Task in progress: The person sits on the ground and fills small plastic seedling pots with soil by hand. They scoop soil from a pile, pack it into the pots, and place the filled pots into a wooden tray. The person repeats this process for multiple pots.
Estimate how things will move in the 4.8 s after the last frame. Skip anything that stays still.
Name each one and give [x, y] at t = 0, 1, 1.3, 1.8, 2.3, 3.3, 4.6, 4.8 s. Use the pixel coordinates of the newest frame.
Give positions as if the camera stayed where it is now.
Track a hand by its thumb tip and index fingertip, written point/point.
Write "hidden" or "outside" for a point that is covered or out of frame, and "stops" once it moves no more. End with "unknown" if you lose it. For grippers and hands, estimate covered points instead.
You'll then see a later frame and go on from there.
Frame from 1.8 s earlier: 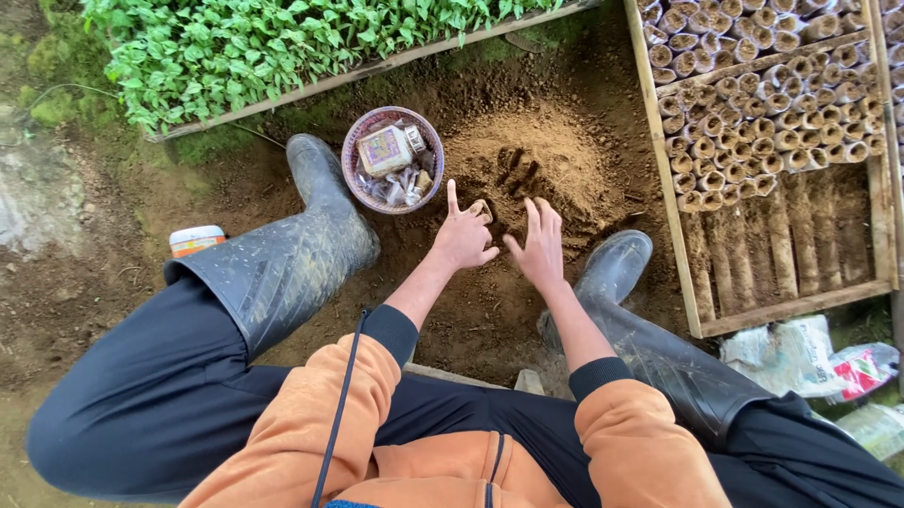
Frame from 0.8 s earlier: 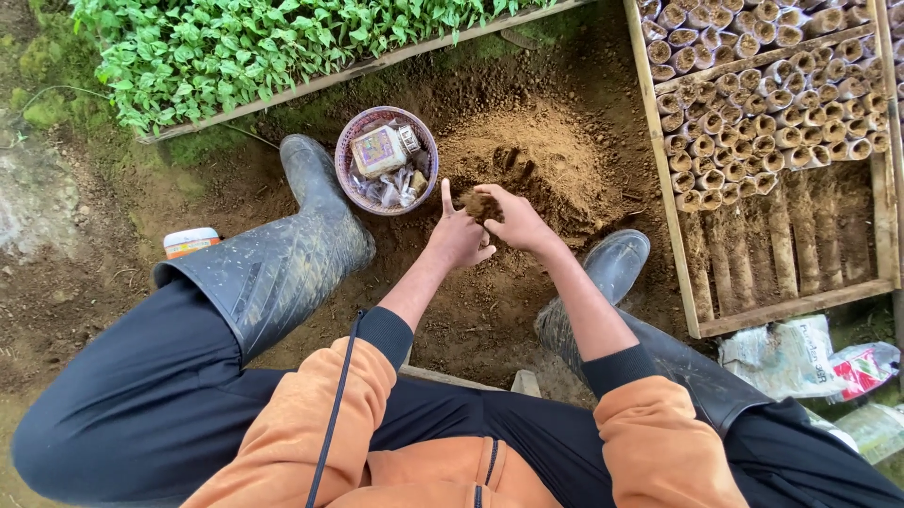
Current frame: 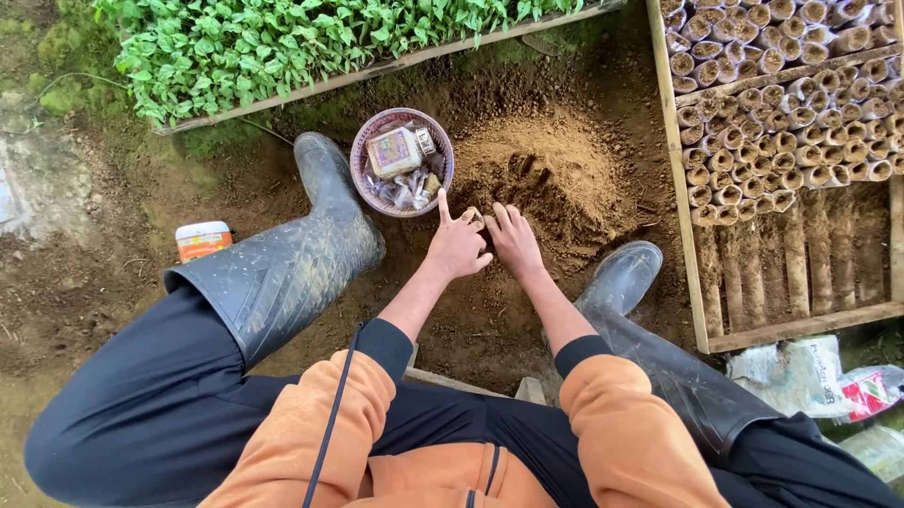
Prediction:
left hand: [487, 257]/[478, 247] [491, 255]/[481, 246] [489, 253]/[479, 243] [485, 254]/[482, 234] [484, 250]/[482, 233] [467, 201]/[481, 212] [482, 189]/[495, 196] [481, 187]/[499, 195]
right hand: [492, 228]/[486, 214] [521, 230]/[534, 202] [494, 244]/[519, 220] [492, 240]/[482, 203] [493, 232]/[475, 206] [489, 249]/[495, 206] [478, 228]/[482, 217] [496, 212]/[497, 211]

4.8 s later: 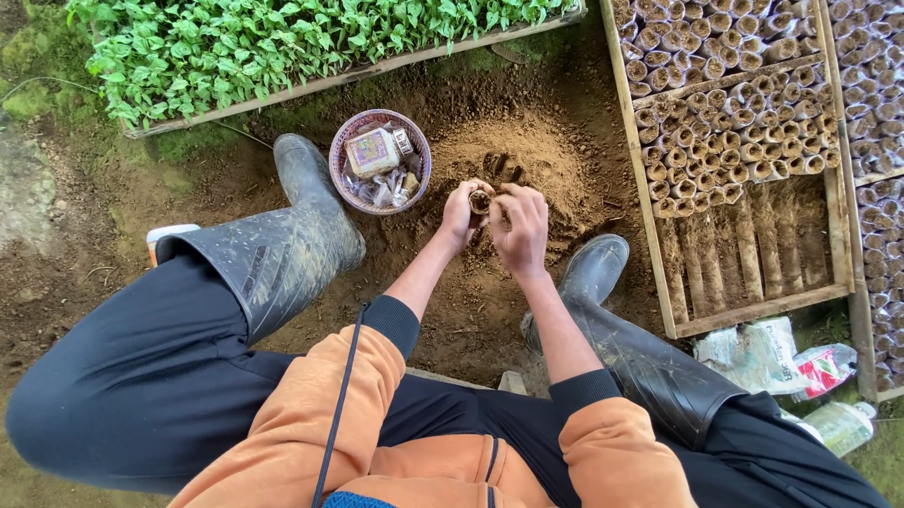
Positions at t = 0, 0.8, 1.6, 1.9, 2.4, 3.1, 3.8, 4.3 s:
small plastic seedling pot: [479, 203] [488, 202] [474, 190] [462, 188] [468, 189] [487, 186] [498, 185] [496, 184]
left hand: [477, 181]/[494, 189] [488, 184]/[495, 192] [474, 171]/[483, 177] [456, 169]/[469, 173] [461, 172]/[473, 180] [486, 165]/[494, 176] [493, 167]/[506, 167] [492, 163]/[507, 168]
right hand: [493, 203]/[494, 202] [498, 201]/[497, 195] [495, 196]/[474, 189] [464, 233]/[471, 195] [491, 185]/[489, 178] [487, 205]/[497, 175] [490, 191]/[502, 187] [492, 191]/[504, 187]

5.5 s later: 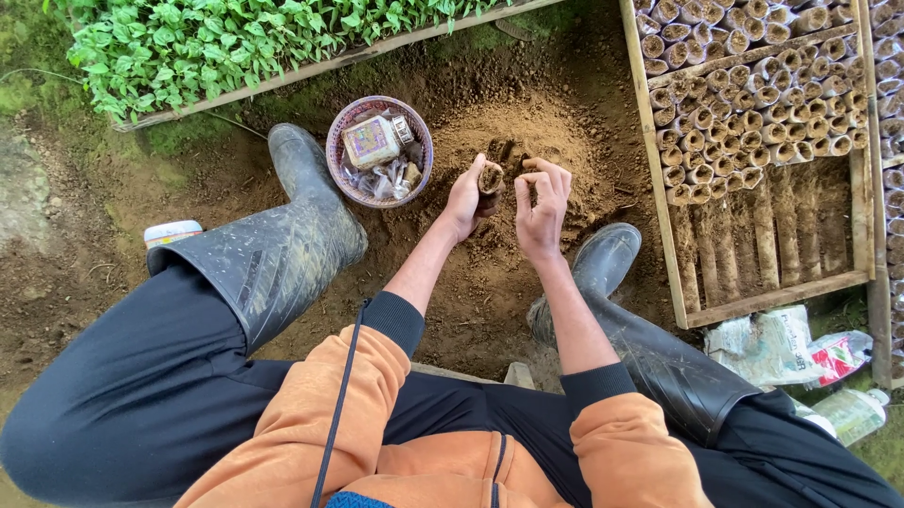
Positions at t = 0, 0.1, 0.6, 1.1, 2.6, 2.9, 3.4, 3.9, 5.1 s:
small plastic seedling pot: [489, 183] [487, 184] [489, 185] [493, 182] [478, 187] [466, 186] [474, 190] [489, 193] [493, 191]
left hand: [480, 154]/[499, 170] [478, 156]/[497, 173] [480, 158]/[498, 177] [490, 157]/[500, 166] [475, 166]/[485, 176] [464, 164]/[473, 174] [473, 172]/[479, 179] [490, 175]/[500, 182] [493, 166]/[506, 178]
right hand: [521, 174]/[516, 180] [521, 175]/[517, 181] [512, 180]/[513, 176] [487, 191]/[495, 190] [471, 207]/[472, 180] [477, 218]/[479, 190] [473, 193]/[480, 173] [479, 210]/[494, 176] [480, 215]/[491, 181]

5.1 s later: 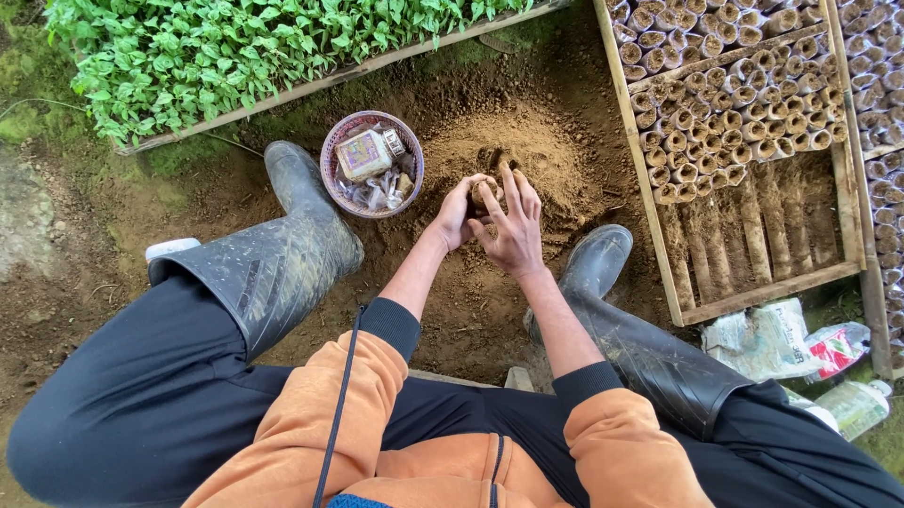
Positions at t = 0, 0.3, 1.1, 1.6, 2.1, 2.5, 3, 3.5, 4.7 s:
small plastic seedling pot: [480, 195] [482, 194] [476, 194] [458, 194] [456, 196] [472, 192] [477, 192] [481, 190] [485, 190]
left hand: [479, 171]/[492, 181] [479, 173]/[491, 185] [472, 177]/[483, 184] [453, 172]/[464, 184] [450, 177]/[461, 186] [467, 171]/[476, 180] [473, 176]/[485, 181] [477, 177]/[491, 180] [481, 172]/[493, 173]
right hand: [468, 218]/[477, 184] [467, 220]/[472, 187] [464, 220]/[471, 186] [477, 209]/[485, 189] [491, 199]/[484, 193] [460, 204]/[483, 167] [466, 206]/[475, 174] [477, 200]/[475, 177] [485, 199]/[488, 175]

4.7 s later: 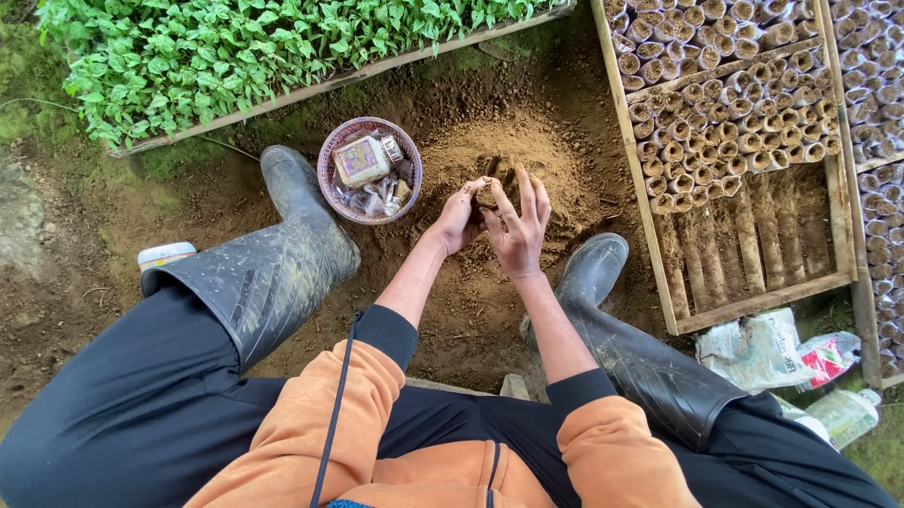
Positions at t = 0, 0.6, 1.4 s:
small plastic seedling pot: [484, 198] [483, 201] [492, 222]
left hand: [481, 179]/[493, 180] [480, 182]/[492, 187] [488, 193]/[499, 226]
right hand: [485, 207]/[489, 183] [477, 211]/[487, 188] [497, 230]/[500, 217]

